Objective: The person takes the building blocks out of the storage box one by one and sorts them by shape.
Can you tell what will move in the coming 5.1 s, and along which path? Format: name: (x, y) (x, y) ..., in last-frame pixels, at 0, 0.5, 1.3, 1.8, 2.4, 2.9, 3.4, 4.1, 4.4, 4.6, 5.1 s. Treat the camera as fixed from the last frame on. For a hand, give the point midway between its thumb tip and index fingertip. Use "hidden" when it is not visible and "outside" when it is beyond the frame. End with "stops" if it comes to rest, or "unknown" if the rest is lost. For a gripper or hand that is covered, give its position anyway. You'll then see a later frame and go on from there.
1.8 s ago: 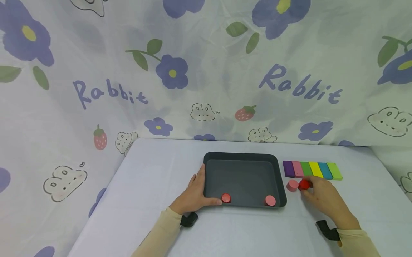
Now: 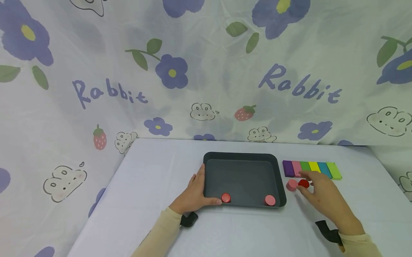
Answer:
pink cylinder block: (270, 200) (270, 200) (270, 200) (270, 200) (266, 199) (265, 199) (265, 198) (266, 193) (267, 192) (268, 190) (273, 188)
right hand: (293, 183) (282, 184) (269, 193) (268, 196) (263, 200) (261, 199) (259, 200) (259, 198) (260, 196) (262, 195) (266, 192)

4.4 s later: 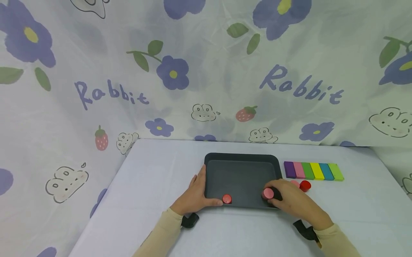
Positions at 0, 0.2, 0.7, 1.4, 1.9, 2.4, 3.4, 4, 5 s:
pink cylinder block: (268, 193) (270, 191) (274, 189) (283, 186) (290, 183) (297, 180) (308, 178) (314, 178) (316, 181)
right hand: (262, 197) (263, 196) (267, 194) (276, 190) (282, 187) (290, 184) (303, 182) (308, 183) (311, 184)

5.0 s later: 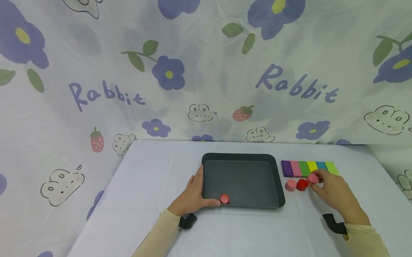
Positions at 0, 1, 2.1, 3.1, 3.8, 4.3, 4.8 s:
right hand: (308, 182) (307, 187) (306, 183) (289, 177) (270, 183) (254, 184) (238, 185)

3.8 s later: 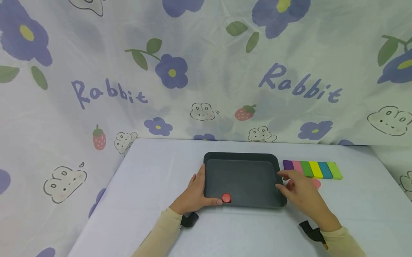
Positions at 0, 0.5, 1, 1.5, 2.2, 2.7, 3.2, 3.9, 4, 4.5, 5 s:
red cylinder block: (227, 198) (227, 198) (227, 198) (227, 198) (227, 198) (227, 198) (227, 196) (233, 190) (234, 190) (242, 187) (251, 186)
right hand: (272, 182) (256, 183) (240, 184) (229, 187) (221, 194) (219, 198) (220, 199) (225, 193) (226, 193) (234, 190) (244, 188)

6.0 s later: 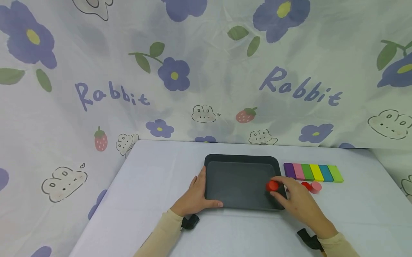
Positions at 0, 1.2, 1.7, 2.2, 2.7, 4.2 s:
red cylinder block: (272, 186) (301, 183) (314, 181) (322, 180) (328, 181) (327, 186)
right hand: (266, 189) (296, 186) (309, 184) (318, 183) (325, 183) (323, 190)

